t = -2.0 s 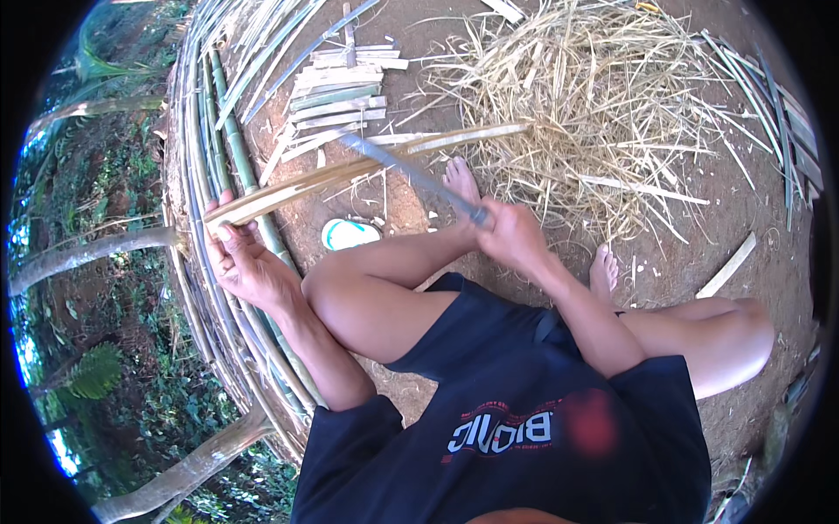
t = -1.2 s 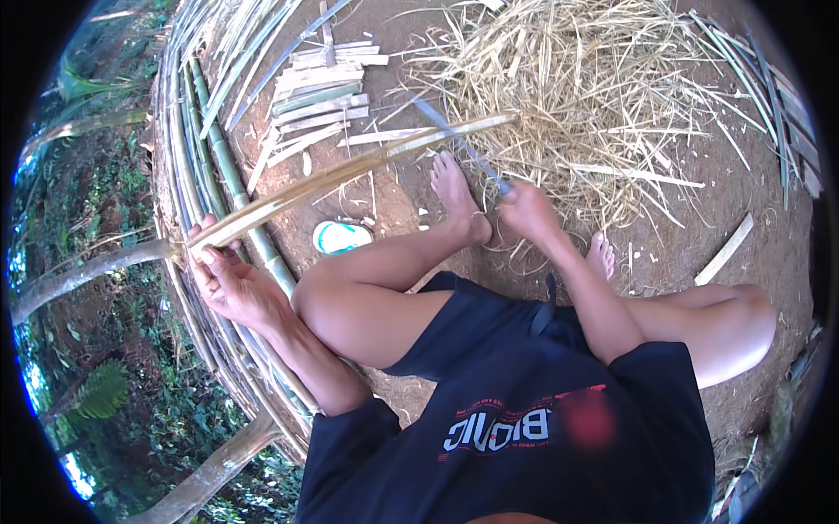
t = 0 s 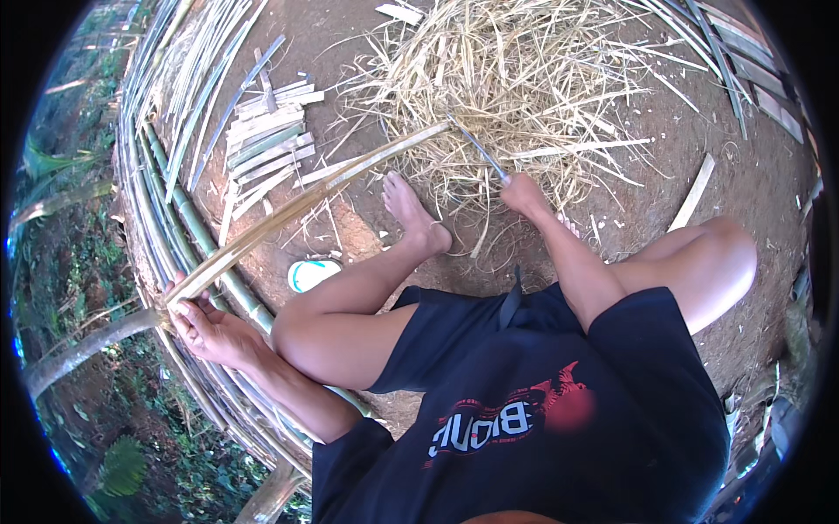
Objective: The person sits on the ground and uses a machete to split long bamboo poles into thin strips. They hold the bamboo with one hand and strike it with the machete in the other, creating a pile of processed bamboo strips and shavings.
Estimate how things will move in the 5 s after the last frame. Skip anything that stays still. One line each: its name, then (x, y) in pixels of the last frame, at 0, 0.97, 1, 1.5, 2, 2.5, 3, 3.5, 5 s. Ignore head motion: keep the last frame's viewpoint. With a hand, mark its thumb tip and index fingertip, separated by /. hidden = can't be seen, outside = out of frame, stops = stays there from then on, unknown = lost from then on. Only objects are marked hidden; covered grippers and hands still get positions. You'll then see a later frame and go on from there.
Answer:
long bamboo strip with one dark side: (315, 193) (318, 194) (318, 193) (315, 193) (311, 198) (301, 207) (238, 208) (227, 185) (242, 170)
machete with red handle: (488, 159) (454, 161) (451, 158) (438, 161) (463, 153) (479, 157) (469, 174) stops
left hand: (178, 308)/(168, 288) (178, 307)/(171, 289) (178, 308)/(171, 289) (176, 309)/(170, 289) (177, 309)/(173, 289) (166, 323)/(162, 310) (89, 274)/(87, 251) (73, 210)/(77, 188) (81, 168)/(84, 161)
right hand: (497, 187)/(499, 191) (477, 192)/(478, 197) (474, 194)/(476, 199) (476, 195)/(478, 199) (488, 186)/(492, 191) (496, 191)/(504, 187) (426, 182)/(428, 150) (410, 202)/(419, 194) (419, 193)/(428, 221)

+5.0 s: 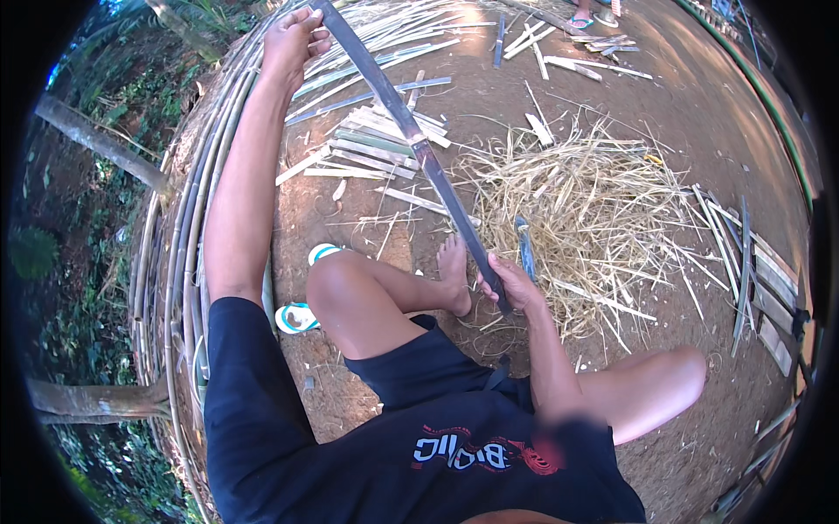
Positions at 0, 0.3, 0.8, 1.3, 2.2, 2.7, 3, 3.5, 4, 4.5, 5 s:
long bamboo strip with one dark side: (417, 140) (447, 153) (500, 184) (505, 184) (467, 125) (476, 127) (484, 120) (482, 144) (471, 151) (463, 155) (443, 156)
machete with red handle: (527, 257) (527, 257) (527, 257) (527, 264) (528, 272) (524, 271) (533, 277) (509, 213) (513, 232) (509, 237) (534, 265)
left hand: (320, 14)/(320, 13) (346, 36)/(348, 35) (460, 203)/(475, 184) (498, 227)/(514, 214) (398, 33)/(401, 35) (413, 31)/(404, 43) (432, 31)/(426, 37) (412, 63)/(404, 64) (391, 66)/(382, 71) (372, 69)/(367, 74) (326, 69)/(333, 75)
right hand: (492, 253)/(482, 277) (492, 248)/(481, 271) (493, 239)/(488, 245) (520, 218)/(506, 226) (521, 297)/(537, 287) (518, 272)/(517, 277) (516, 298)/(519, 284) (504, 257)/(507, 265) (513, 264)/(512, 268) (514, 276)/(513, 278) (527, 288)/(527, 294)

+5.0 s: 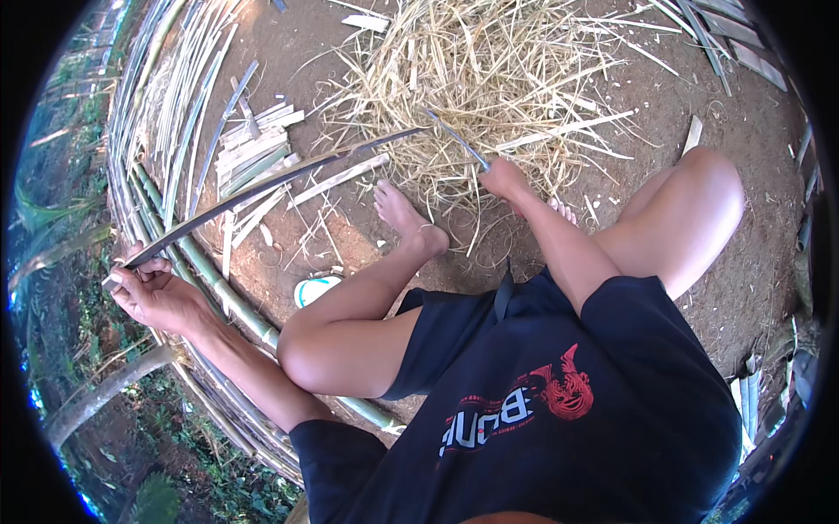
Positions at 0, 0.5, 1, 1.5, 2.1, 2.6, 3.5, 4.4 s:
long bamboo strip with one dark side: (269, 183) (272, 196) (278, 191) (281, 186) (282, 188) (285, 197) (291, 210) (290, 211)
machete with red handle: (468, 149) (403, 167) (396, 174) (415, 160) (453, 160) (453, 168) (404, 167) (391, 182)
left hand: (116, 273)/(126, 262) (131, 291)/(131, 264) (129, 286)/(136, 265) (133, 287)/(137, 267) (134, 283)/(143, 268) (124, 300)/(139, 275) (116, 346)/(155, 314) (116, 336)/(154, 314)
right hand: (479, 178)/(485, 182) (430, 204)/(435, 200) (428, 204)/(436, 206) (439, 197)/(443, 196) (464, 189)/(468, 188) (462, 196)/(468, 198) (428, 202)/(432, 198) (439, 201)/(442, 200)

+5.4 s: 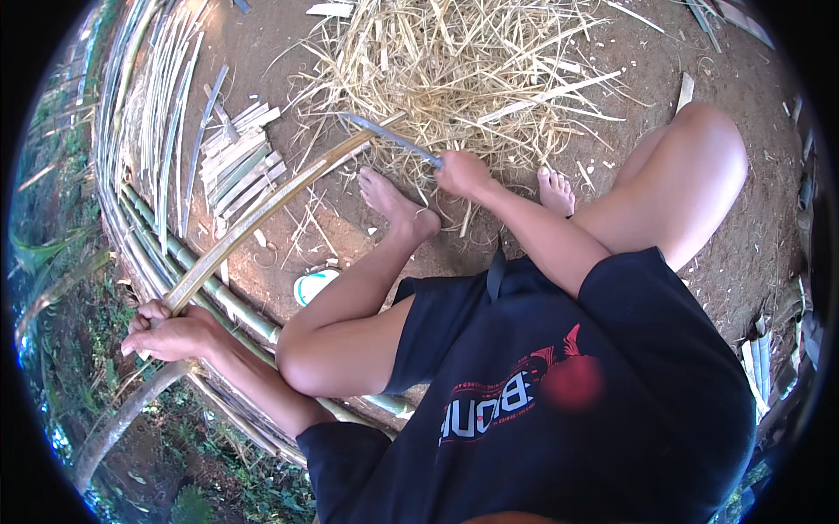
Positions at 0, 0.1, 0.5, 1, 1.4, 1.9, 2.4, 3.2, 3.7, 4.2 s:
long bamboo strip with one dark side: (266, 208) (264, 205) (269, 195) (252, 204) (227, 213) (208, 228) (210, 234) (260, 241) (240, 216) (241, 212)
machete with red handle: (409, 147) (441, 138) (435, 143) (448, 147) (450, 146) (439, 137) (451, 143) (447, 144) (432, 143) (341, 164)
left hand: (121, 353)/(148, 327) (119, 347)/(145, 318) (115, 332)/(144, 303) (118, 326)/(134, 294) (133, 309)/(130, 293) (130, 306)/(123, 286) (134, 319)/(118, 311) (168, 372)/(163, 370) (136, 341)/(123, 317) (130, 344)/(125, 322)
right hand: (445, 175)/(451, 173) (456, 172)/(461, 172) (449, 180)/(453, 181) (457, 170)/(464, 179) (448, 165)/(459, 175) (437, 161)/(449, 166) (453, 165)/(465, 171) (464, 173)/(470, 169) (441, 172)/(452, 175) (379, 196)/(388, 190)

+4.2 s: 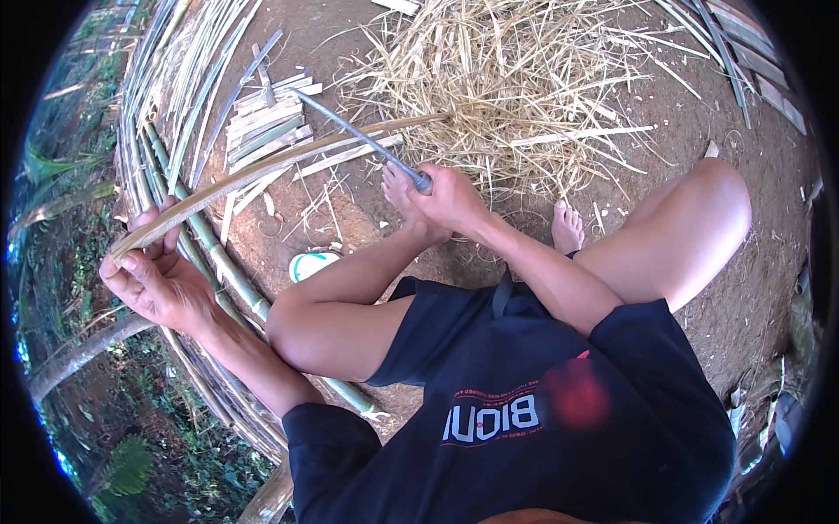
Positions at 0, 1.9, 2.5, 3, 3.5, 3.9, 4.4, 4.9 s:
long bamboo strip with one dark side: (278, 161) (291, 156) (288, 157) (284, 164) (291, 160) (293, 158) (289, 164) (295, 160)
machete with red handle: (378, 148) (412, 143) (448, 141) (466, 147) (462, 149) (440, 144) (431, 143) (432, 145)
left hand: (125, 260)/(127, 237) (125, 260)/(128, 246) (124, 248)/(130, 239) (128, 255)/(134, 246) (131, 254)/(139, 248) (129, 249)/(136, 247) (130, 250)/(138, 251) (135, 249)/(142, 252)
right hand: (407, 186)/(416, 184) (441, 181)/(444, 181) (471, 173)/(471, 175) (483, 178)/(485, 179) (464, 181)/(467, 184) (453, 182)/(456, 182) (460, 181)/(463, 181) (461, 181)/(464, 180)

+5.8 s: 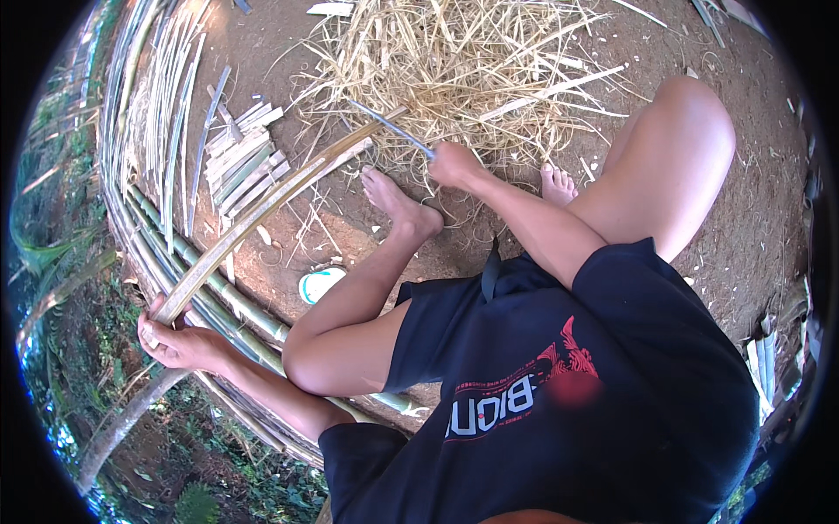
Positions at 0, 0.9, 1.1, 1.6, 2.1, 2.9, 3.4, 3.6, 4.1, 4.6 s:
long bamboo strip with one dark side: (265, 206) (273, 189) (271, 193) (270, 190) (274, 191) (270, 190) (271, 195) (275, 195) (273, 189) (271, 187)
machete with red handle: (405, 136) (370, 161) (407, 140) (434, 133) (392, 153) (431, 129) (424, 135) (391, 149) (349, 175) (445, 124)
left hand: (144, 323)/(141, 310) (146, 315)/(148, 297) (143, 324)/(150, 308) (143, 315)/(147, 300) (147, 315)/(153, 304) (148, 316)/(158, 305) (150, 307)/(161, 301) (150, 309)/(161, 305) (145, 306)/(156, 305) (146, 294)/(156, 294)
right hand: (436, 171)/(438, 169) (422, 180)/(423, 175) (436, 173)/(439, 170) (453, 167)/(453, 166) (434, 176)/(432, 175) (455, 159)/(457, 159) (444, 171)/(445, 167) (438, 171)/(438, 169) (403, 190)/(402, 187) (460, 158)/(460, 158)

